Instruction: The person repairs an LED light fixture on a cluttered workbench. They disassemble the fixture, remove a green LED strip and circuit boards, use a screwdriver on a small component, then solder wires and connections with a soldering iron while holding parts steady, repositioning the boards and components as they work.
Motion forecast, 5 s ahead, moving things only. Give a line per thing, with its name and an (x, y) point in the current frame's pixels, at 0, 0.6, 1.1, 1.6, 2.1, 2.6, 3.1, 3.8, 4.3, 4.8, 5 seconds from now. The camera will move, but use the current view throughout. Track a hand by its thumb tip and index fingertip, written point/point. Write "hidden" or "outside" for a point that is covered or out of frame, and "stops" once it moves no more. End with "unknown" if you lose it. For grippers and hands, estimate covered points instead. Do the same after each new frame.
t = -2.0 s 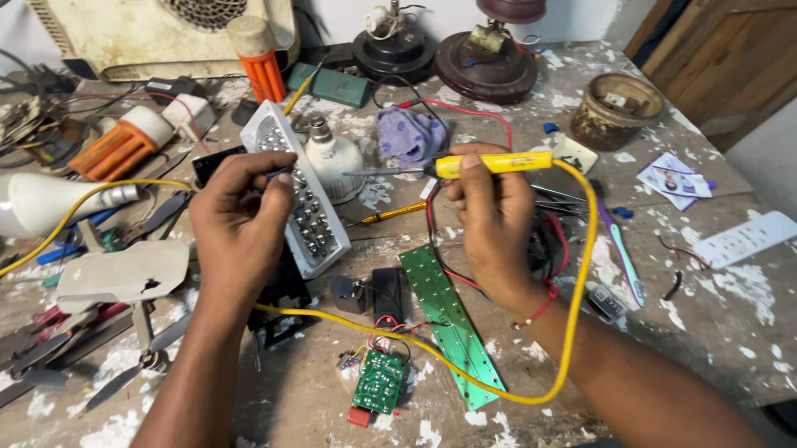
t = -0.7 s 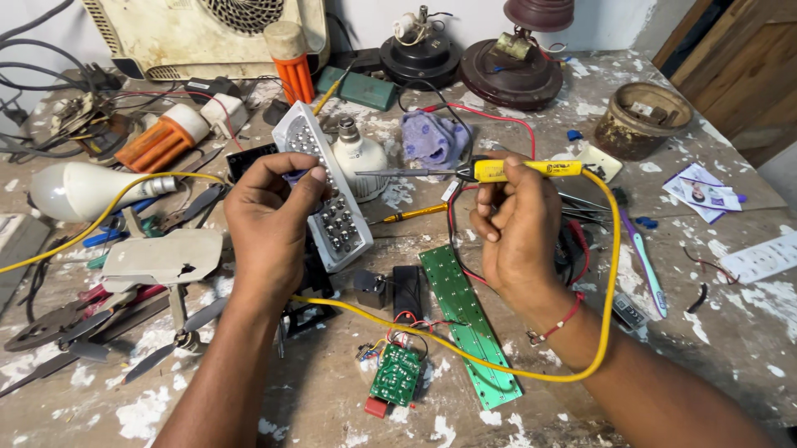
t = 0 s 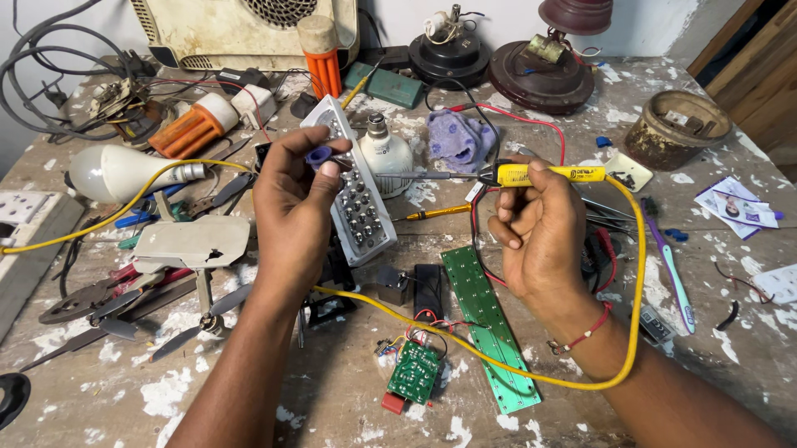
yellow soldering iron: (536, 175) (538, 172) (535, 174) (529, 175) (528, 174) (527, 175) (527, 175) (505, 167) (504, 154) (500, 160) (501, 160)
purple solder spool: (323, 158) (328, 174) (326, 172) (330, 174) (333, 176) (332, 178) (328, 174) (284, 190) (245, 308) (264, 326) (263, 332)
left hand: (337, 166)/(330, 136) (349, 166)/(350, 158) (344, 163)/(335, 155) (354, 164)/(341, 157) (358, 167)/(342, 164) (357, 167)/(342, 165) (352, 165)/(336, 162) (304, 173)/(288, 176) (267, 290)/(254, 285) (295, 319)/(274, 300) (298, 319)/(275, 306)
right hand: (542, 166)/(515, 166) (546, 162)/(518, 161) (543, 164)/(522, 180) (536, 163)/(517, 180) (536, 163)/(516, 180) (534, 164)/(515, 180) (532, 164)/(518, 178) (505, 159)/(493, 175) (505, 143)/(494, 163) (500, 150)/(482, 165) (502, 151)/(483, 165)

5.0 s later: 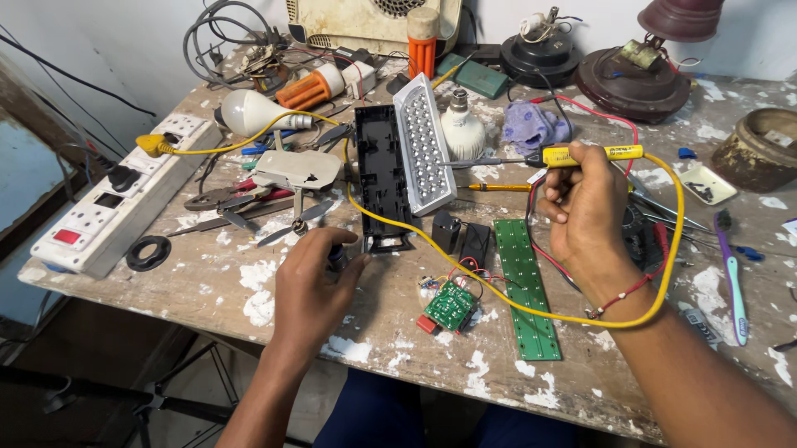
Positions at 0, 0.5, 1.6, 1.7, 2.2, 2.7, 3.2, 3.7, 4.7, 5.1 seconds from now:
yellow soldering iron: (578, 154) (580, 156) (625, 168) (622, 169) (611, 171) (607, 168) (606, 169) (604, 172) (603, 176) (608, 178)
left hand: (365, 256)/(350, 239) (370, 254)/(360, 240) (455, 255)/(433, 224) (455, 257)/(434, 225) (444, 256)/(428, 223) (440, 253)/(424, 221) (442, 249)/(427, 217) (445, 255)/(434, 220) (445, 255)/(442, 219) (446, 256)/(443, 220)
right hand: (580, 146)/(558, 157) (584, 147)/(564, 157) (627, 167)/(602, 173) (625, 169)/(600, 177) (611, 168)/(587, 173) (605, 165)/(583, 172) (601, 166)/(581, 173) (598, 171)/(578, 177) (598, 184)/(576, 179) (603, 185)/(579, 179)

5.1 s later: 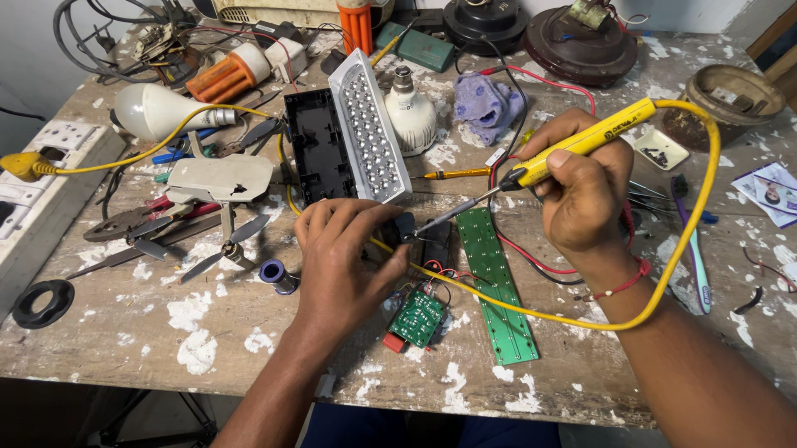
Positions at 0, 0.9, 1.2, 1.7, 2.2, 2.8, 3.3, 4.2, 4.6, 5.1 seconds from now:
yellow soldering iron: (567, 151) (565, 153) (565, 154) (568, 153) (572, 152) (572, 151) (568, 156) (572, 163) (597, 140) (590, 131)
left hand: (404, 252)/(396, 213) (404, 253)/(396, 215) (404, 254)/(397, 214) (405, 254)/(395, 214) (404, 250)/(384, 213) (404, 245)/(381, 213) (402, 244)/(380, 214) (403, 243)/(379, 216) (401, 243)/(380, 216) (396, 243)/(374, 213)
right hand: (562, 160)/(536, 154) (563, 163)/(536, 156) (562, 163)/(535, 156) (565, 163)/(539, 157) (570, 159)/(544, 151) (572, 155)/(547, 153) (563, 162)/(539, 161) (565, 177)/(538, 167) (591, 139)/(569, 138) (588, 124)/(572, 118)

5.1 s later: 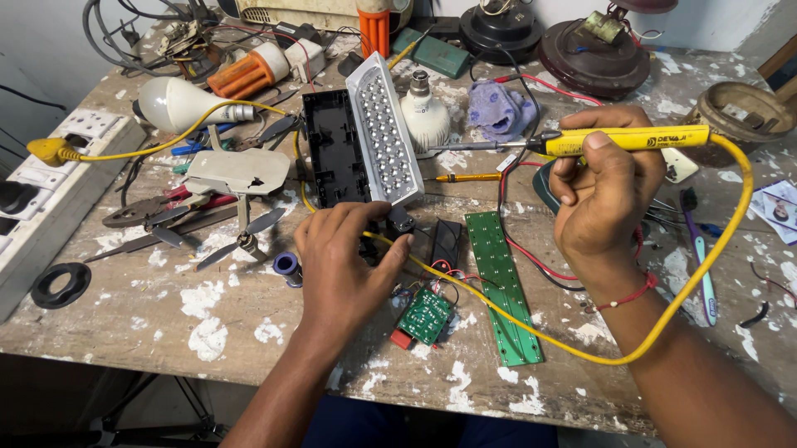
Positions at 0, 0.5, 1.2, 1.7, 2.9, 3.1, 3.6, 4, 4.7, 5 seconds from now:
yellow soldering iron: (604, 141) (600, 134) (595, 127) (600, 128) (613, 125) (606, 126) (608, 124) (601, 129) (622, 154) (624, 156)
left hand: (406, 243)/(385, 212) (435, 257)/(422, 257) (408, 234)/(364, 185) (421, 245)/(387, 193) (442, 248)/(428, 254) (436, 250)/(416, 257) (419, 241)/(361, 202) (424, 229)/(385, 195) (419, 237)/(389, 196) (419, 238)/(388, 215)
right hand: (602, 134)/(586, 128) (594, 126)/(578, 124) (590, 117)/(572, 115) (595, 119)/(579, 117) (607, 113)/(588, 111) (602, 118)/(583, 115) (605, 114)/(587, 110) (599, 118)/(583, 115) (622, 147)/(599, 143) (624, 151)/(601, 145)

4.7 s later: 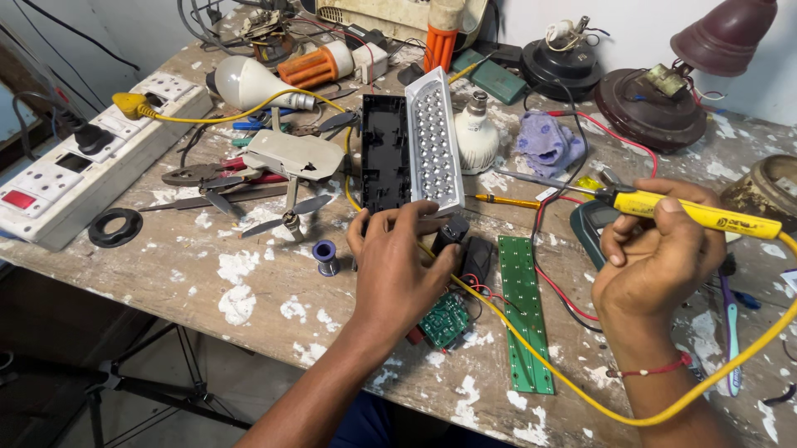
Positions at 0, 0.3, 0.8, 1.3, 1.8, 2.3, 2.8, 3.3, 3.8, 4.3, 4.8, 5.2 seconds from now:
yellow soldering iron: (673, 209) (673, 211) (668, 211) (674, 208) (651, 189) (544, 214) (506, 243) (505, 247) (513, 238) (512, 230) (542, 219) (569, 211)
small black battery: (452, 233) (452, 233) (452, 233) (442, 234) (429, 237) (423, 237) (424, 251) (428, 251) (429, 250) (439, 251) (443, 246) (436, 252)
left hand: (452, 251)/(431, 206) (453, 253)/(428, 224) (454, 254)/(419, 213) (450, 250)/(439, 221) (433, 254)/(424, 228) (425, 256)/(423, 216) (431, 268)/(412, 205) (434, 269)/(410, 210) (432, 267)/(412, 211) (427, 260)/(417, 221) (428, 252)/(412, 231) (423, 257)/(399, 239)
right hand: (674, 202)/(650, 194) (675, 207)/(651, 196) (670, 204)/(644, 197) (677, 200)/(652, 191) (652, 181)/(635, 168) (527, 214)/(523, 188) (454, 258)/(493, 220) (453, 262)/(491, 222) (465, 251)/(501, 212) (467, 254)/(499, 204) (491, 235)/(533, 192) (513, 229)/(561, 190)

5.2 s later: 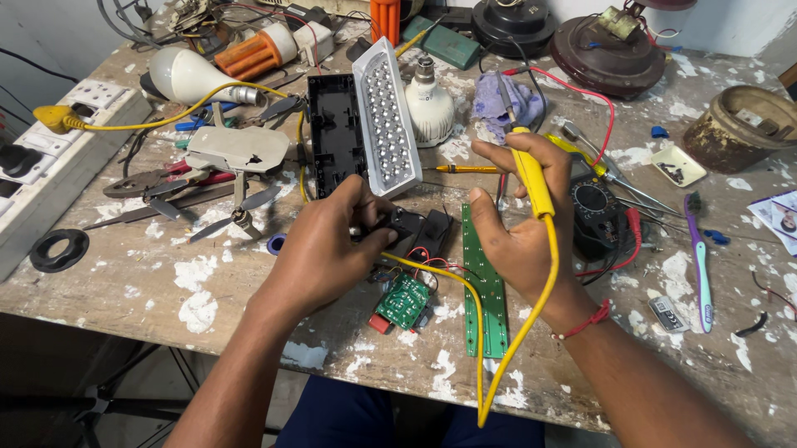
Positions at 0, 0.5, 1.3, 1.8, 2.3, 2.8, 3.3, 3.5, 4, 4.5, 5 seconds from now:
yellow soldering iron: (528, 168) (537, 169) (545, 167) (546, 169) (504, 208) (526, 198) (528, 195) (541, 177) (524, 192) (534, 212) (511, 224)
purple solder spool: (276, 245) (276, 245) (276, 245) (276, 245) (276, 245) (288, 253) (282, 259) (296, 242) (319, 212) (369, 226) (377, 245)
left hand: (389, 236)/(361, 220) (389, 236)/(374, 202) (466, 248)/(437, 248) (447, 247)/(431, 249) (281, 280)/(246, 260) (295, 276)/(288, 227) (301, 261)/(287, 237) (316, 242)/(301, 218) (333, 209)/(332, 194) (384, 234)/(379, 210) (394, 259)/(395, 216)
right hand: (476, 195)/(516, 146) (492, 184)/(521, 144) (497, 175)/(527, 140) (511, 170)/(529, 147) (475, 216)/(492, 164) (512, 211)/(506, 178) (519, 200)/(508, 174) (529, 183)/(522, 149) (499, 199)/(502, 161) (504, 211)/(507, 187) (467, 231)/(490, 199)

